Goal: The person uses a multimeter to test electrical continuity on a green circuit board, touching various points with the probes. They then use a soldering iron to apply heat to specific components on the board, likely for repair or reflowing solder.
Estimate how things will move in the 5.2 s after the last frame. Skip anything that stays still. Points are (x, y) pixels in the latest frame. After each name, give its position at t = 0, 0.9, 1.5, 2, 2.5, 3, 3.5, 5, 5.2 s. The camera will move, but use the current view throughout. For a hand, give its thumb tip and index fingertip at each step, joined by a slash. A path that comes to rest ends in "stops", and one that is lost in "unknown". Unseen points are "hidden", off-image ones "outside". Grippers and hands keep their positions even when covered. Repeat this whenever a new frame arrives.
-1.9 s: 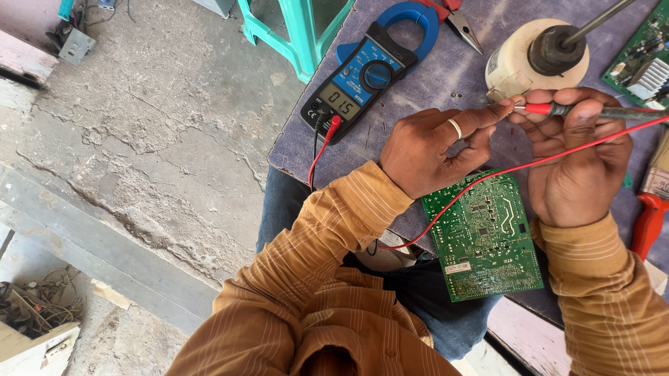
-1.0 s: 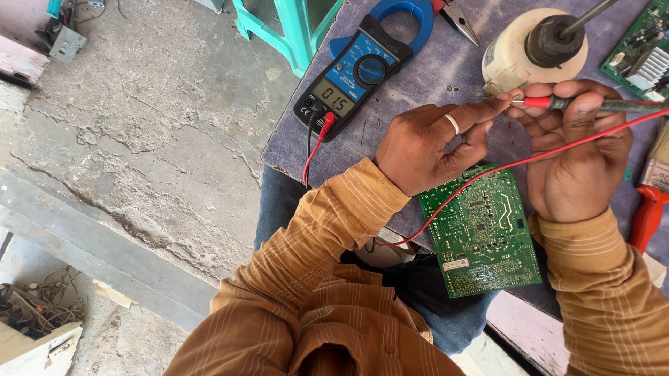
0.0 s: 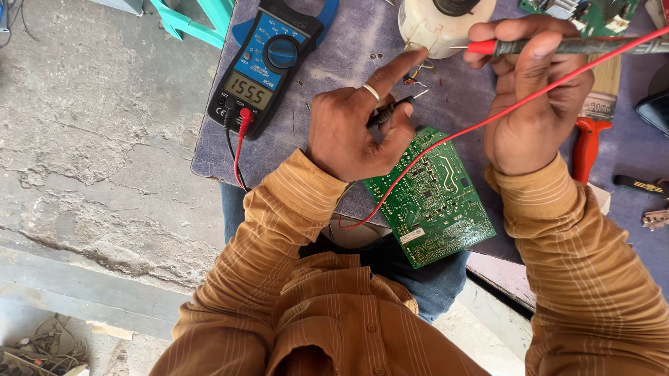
red multimeter probe: (559, 46) (412, 118) (403, 122) (364, 96) (347, 112) (345, 130) (348, 104) (361, 97) (381, 109)
black multimeter probe: (378, 116) hidden hidden (383, 100) (365, 112) (359, 117) (364, 102) (378, 93) (405, 99)
left hand: (402, 106)/(414, 48) (408, 116)/(408, 100) (398, 104)/(426, 86) (358, 68)/(380, 77) (333, 78)/(357, 83) (326, 85)/(357, 97) (334, 68)/(357, 79) (365, 81)/(378, 68) (389, 104)/(394, 79)
right hand: (547, 52)/(506, 45) (425, 120)/(407, 98) (440, 125)/(421, 105) (513, 211)/(478, 186) outside outside (488, 328)/(490, 348) (436, 83)/(447, 74) (400, 104)/(416, 84)

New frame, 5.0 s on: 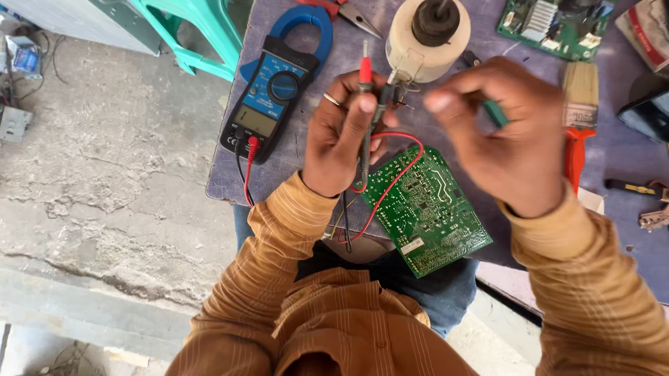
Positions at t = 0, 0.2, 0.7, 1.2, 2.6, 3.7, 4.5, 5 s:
red multimeter probe: (365, 117) (384, 127) (237, 217) (296, 205) (336, 158) (343, 171) stops
black multimeter probe: (379, 113) (404, 116) (531, 73) (489, 127) (350, 151) (357, 155) stops
left hand: (367, 103)/(379, 91) (390, 122)/(394, 99) (263, 241)/(292, 202) (299, 212)/(309, 190) (364, 136)/(349, 90) (374, 149)/(364, 101) (374, 149)/(363, 102) (369, 152)/(360, 106)
right hand: (431, 101)/(440, 93) (400, 121)/(413, 103) (584, 53)/(551, 63) (496, 80)/(502, 83) outside outside (621, 143)/outside (642, 140)/outside

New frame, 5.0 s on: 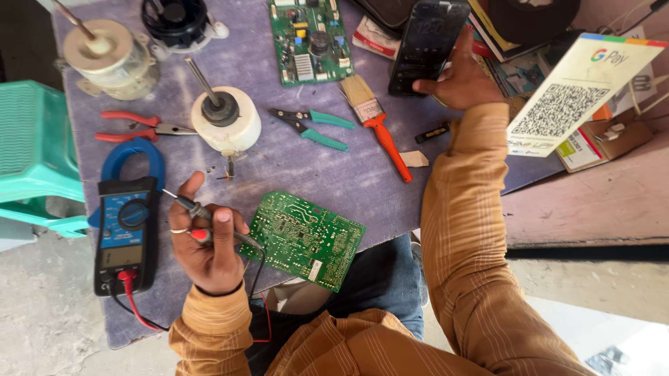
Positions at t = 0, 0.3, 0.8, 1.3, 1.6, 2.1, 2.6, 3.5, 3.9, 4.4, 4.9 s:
red multimeter probe: (210, 237) (215, 231) (221, 219) (245, 207) (251, 236) (197, 229) (236, 210) hidden hidden hidden hidden
black multimeter probe: (217, 221) (225, 219) (228, 203) (239, 208) (247, 212) (313, 156) (391, 167) (322, 158) (268, 151) (268, 141) (273, 138)
left hand: (224, 210)/(199, 182) (232, 208)/(207, 176) (236, 200)/(217, 166) (249, 192)/(227, 161) (269, 223)/(246, 185) (190, 222)/(200, 190) (256, 207)/(228, 182) (236, 218)/(215, 188) (235, 218)/(207, 188) (236, 211)/(204, 182) (238, 212)/(210, 183)
right hand: (418, 95)/(473, 20) (433, 85)/(480, 6) (309, 141)/(306, 117) (271, 222)/(259, 198) (280, 242)/(265, 211) (308, 189)/(297, 182) (372, 151)/(363, 142) (323, 167)/(313, 154) (262, 165)/(250, 157) (260, 163)/(252, 157) (261, 165)/(253, 162)

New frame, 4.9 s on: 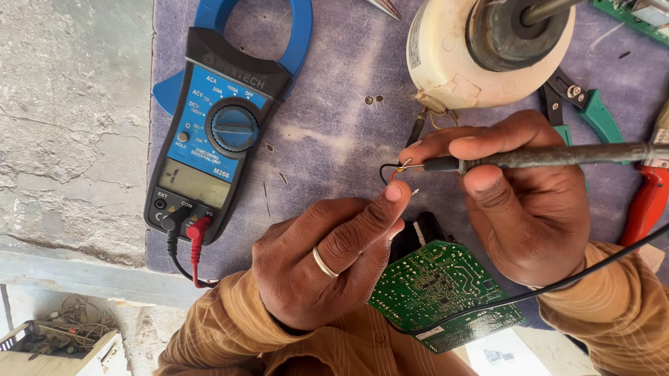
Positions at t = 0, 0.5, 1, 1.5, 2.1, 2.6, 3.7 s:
black multimeter probe: (549, 158) (537, 151) (535, 136) (486, 115) (492, 122) (496, 127) (544, 370)
green circuit board with white sticker: (444, 296) (444, 296) (444, 296) (444, 296) (444, 296) (444, 296) (421, 298)
left hand: (390, 222)/(397, 185) (392, 226)/(407, 196) (400, 202)/(404, 166) (395, 197)/(391, 165) (394, 200)/(391, 169) (397, 203)/(395, 172) (363, 212)/(342, 177)
right hand: (478, 177)/(465, 157) (487, 172)/(475, 156) (495, 149)/(485, 136) (508, 127)/(486, 125) (501, 134)/(483, 132) (497, 134)/(469, 132) outside/(474, 338)

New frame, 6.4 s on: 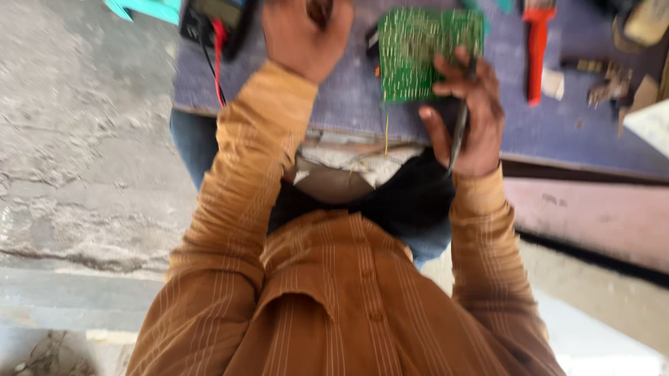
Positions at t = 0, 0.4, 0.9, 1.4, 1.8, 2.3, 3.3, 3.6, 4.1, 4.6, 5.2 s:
red multimeter probe: (317, 13) outside outside outside (349, 1) outside hidden hidden outside outside hidden
black multimeter probe: (462, 115) (529, 103) (511, 19) outside outside outside outside outside outside outside outside
left hand: outside/(325, 12) outside outside outside (358, 6)/outside outside outside outside outside outside (369, 2)/outside
right hand: (422, 104)/(441, 89) (501, 68)/(519, 57) (611, 12)/(566, 10) outside outside outside outside outside outside outside outside

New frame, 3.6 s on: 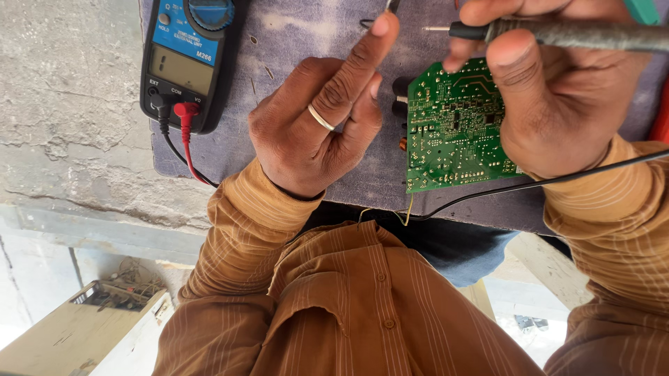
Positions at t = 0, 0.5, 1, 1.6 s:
black multimeter probe: (559, 33) outside outside outside
left hand: (372, 76)/(388, 29) (352, 66)/(348, 19) (349, 66)/(343, 17) (383, 79)/(361, 18)
right hand: (529, 59)/(507, 35) (460, 2)/outside outside/(446, 0) outside

